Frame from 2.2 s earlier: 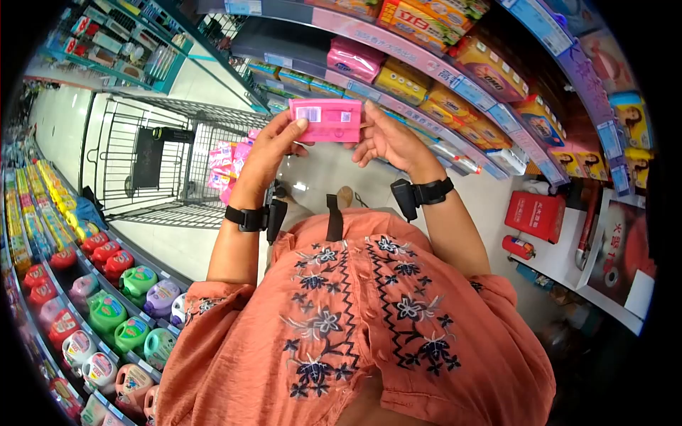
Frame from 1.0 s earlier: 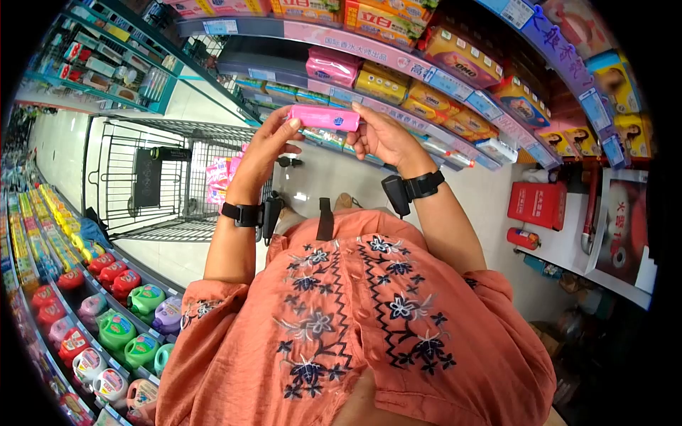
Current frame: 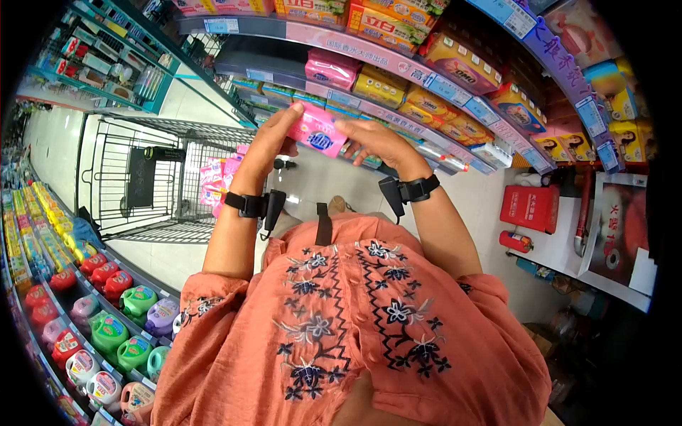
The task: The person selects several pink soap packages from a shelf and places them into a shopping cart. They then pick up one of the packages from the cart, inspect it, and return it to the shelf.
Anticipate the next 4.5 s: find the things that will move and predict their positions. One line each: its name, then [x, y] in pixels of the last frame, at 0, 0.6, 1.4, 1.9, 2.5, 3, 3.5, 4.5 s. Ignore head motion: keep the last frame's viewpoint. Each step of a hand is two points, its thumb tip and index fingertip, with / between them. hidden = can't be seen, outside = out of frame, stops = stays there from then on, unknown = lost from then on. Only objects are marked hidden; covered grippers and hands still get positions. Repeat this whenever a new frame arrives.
pink soap package: [319, 130] [332, 102] [336, 66] [332, 59] [327, 55] [329, 54] [330, 54] [321, 55]
left hand: [299, 106]/[306, 121] [312, 117]/[313, 111] [312, 59]/[314, 54] [307, 55]/[310, 49] [308, 57]/[308, 44] [313, 54]/[309, 41] [311, 54]/[306, 41] [259, 88]/[254, 80]
right hand: [340, 122]/[333, 136] [344, 111]/[334, 106] [359, 74]/[362, 69] [356, 71]/[357, 73] [357, 67]/[356, 71] [352, 65]/[352, 71] [356, 65]/[355, 68] [334, 87]/[334, 83]

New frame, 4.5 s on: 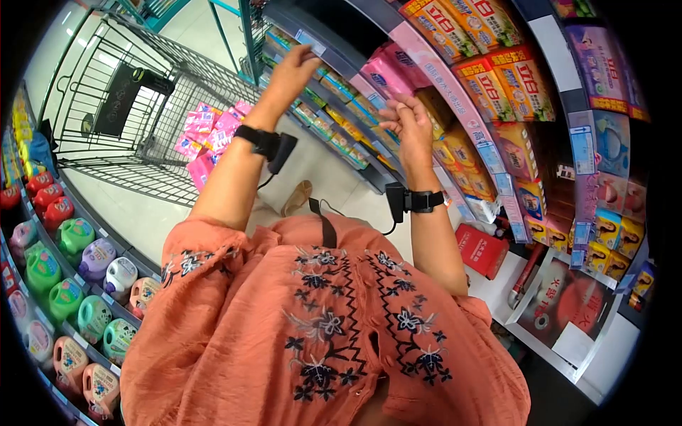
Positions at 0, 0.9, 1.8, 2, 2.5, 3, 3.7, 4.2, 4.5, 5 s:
pink soap package: [385, 79] [385, 79] [398, 73] [397, 77] [344, 97] [339, 112] [368, 106] [389, 87] [391, 82] [394, 76]
left hand: [317, 60]/[310, 47] [314, 72]/[309, 57] [388, 65]/[388, 42] [378, 76]/[386, 44] [327, 67]/[331, 80] [329, 79]/[334, 102] [352, 87]/[342, 80] [380, 73]/[371, 73] [380, 63]/[372, 68] [387, 57]/[374, 61]
right hand: [400, 103]/[397, 96] [426, 96]/[418, 91] [418, 98]/[415, 96] [415, 100]/[418, 92] [391, 93]/[379, 111] [381, 107]/[373, 126] [384, 120]/[386, 110] [394, 110]/[407, 98] [396, 104]/[409, 94] [402, 95]/[408, 89]

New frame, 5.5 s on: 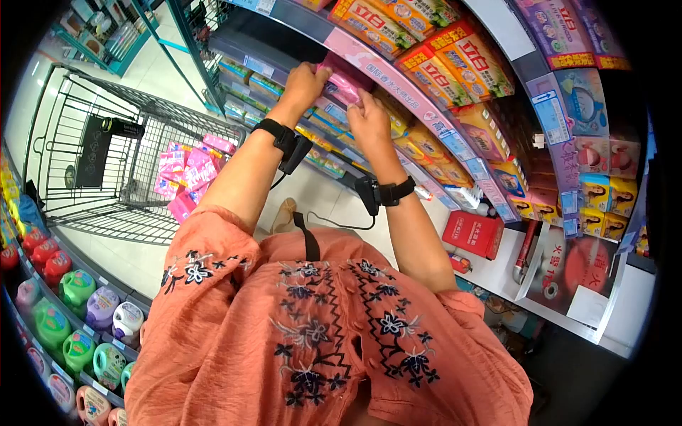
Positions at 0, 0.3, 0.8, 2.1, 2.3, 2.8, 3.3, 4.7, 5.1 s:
pink soap package: [200, 169] [200, 169] [200, 169] [200, 169] [200, 169] [198, 161] [170, 158] [215, 124] [233, 134]
left hand: [330, 69]/[317, 75] [331, 66]/[315, 72] [327, 70]/[316, 68] [171, 169]/[160, 166] [200, 183]/[187, 160] [204, 178]/[192, 161] [153, 151]/[183, 157] [189, 120]/[199, 121] [206, 131]/[215, 125]
right hand: [349, 107]/[359, 92] [350, 105]/[358, 93] [350, 115]/[357, 98] [272, 159]/[270, 157] [264, 161]/[262, 161] [253, 164]/[252, 163] [197, 132]/[201, 133] [241, 130]/[241, 128] [256, 142]/[260, 132]

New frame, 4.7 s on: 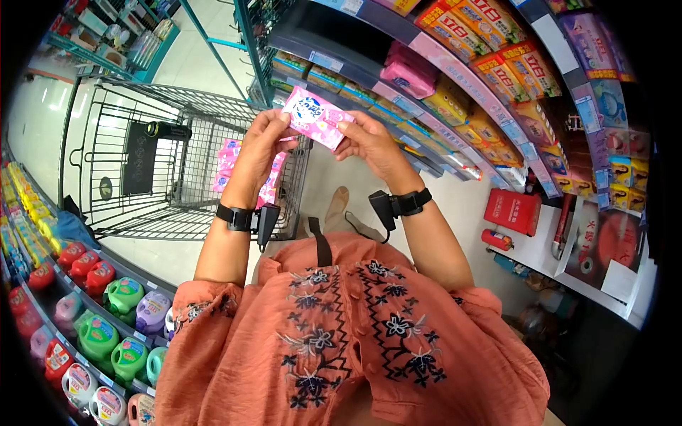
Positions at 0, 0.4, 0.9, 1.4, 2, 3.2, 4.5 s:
pink soap package: [318, 117] [332, 127] [371, 123] [406, 110] [415, 109] [413, 76] [405, 79]
left hand: [285, 114]/[289, 115] [303, 125]/[305, 119] [349, 117]/[347, 112] [392, 107]/[387, 99] [402, 103]/[395, 100] [406, 74]/[396, 63] [262, 110]/[260, 109]
right hand: [343, 123]/[335, 121] [355, 134]/[350, 124] [394, 131]/[387, 121] [422, 122]/[425, 106] [432, 118]/[430, 105] [425, 95]/[441, 80] [361, 139]/[355, 135]

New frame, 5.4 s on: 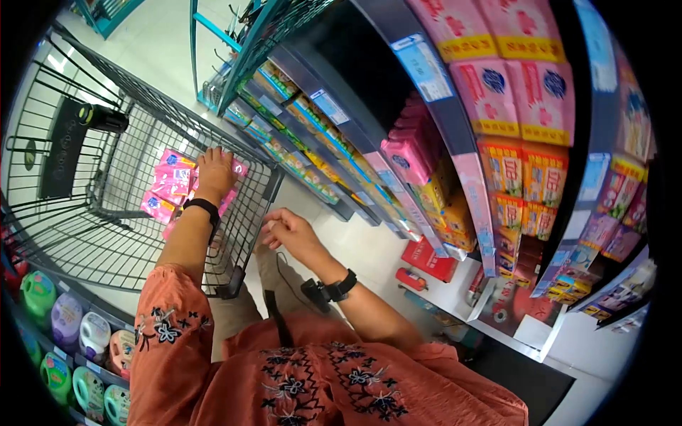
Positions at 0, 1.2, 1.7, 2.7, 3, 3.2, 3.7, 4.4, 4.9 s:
pink soap package: [234, 167] [232, 165] [245, 223] [293, 251] [286, 251] [283, 250] [310, 236] [382, 242] [400, 235]
left hand: [233, 175]/[229, 152] [228, 172]/[224, 159] [236, 229]/[232, 221] [238, 228]/[217, 219] [242, 226]/[226, 214] [240, 223]/[221, 210] [247, 220]/[248, 213] [354, 235]/[351, 249] [376, 214]/[377, 237]
right hand: [270, 224]/[264, 219] [269, 228]/[262, 224] [305, 234]/[297, 213] [313, 249]/[304, 242] [305, 248]/[296, 240] [303, 247]/[294, 239] [337, 238]/[324, 220] [413, 245]/[390, 232] [430, 242]/[402, 236]

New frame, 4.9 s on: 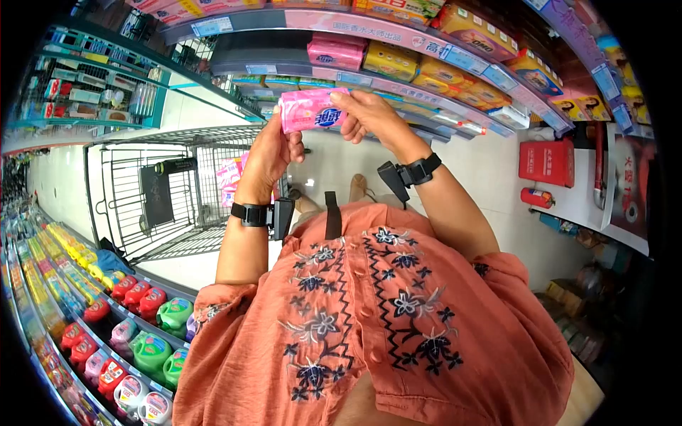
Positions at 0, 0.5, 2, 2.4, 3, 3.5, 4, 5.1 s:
pink soap package: [314, 110] [318, 105] [324, 91] [328, 88] [331, 82] [334, 64] [334, 54] [334, 49]
left hand: [274, 107]/[298, 123] [292, 97]/[304, 98] [295, 92]/[297, 85] [298, 86]/[302, 78] [305, 83]/[306, 76] [313, 65]/[310, 64] [314, 58]/[311, 58] [317, 50]/[313, 52]
right hand: [334, 95]/[337, 111] [342, 109]/[343, 124] [355, 95]/[351, 93] [356, 98]/[354, 96] [358, 94]/[356, 89] [353, 82]/[353, 75] [352, 76]/[352, 78] [345, 74]/[349, 65]

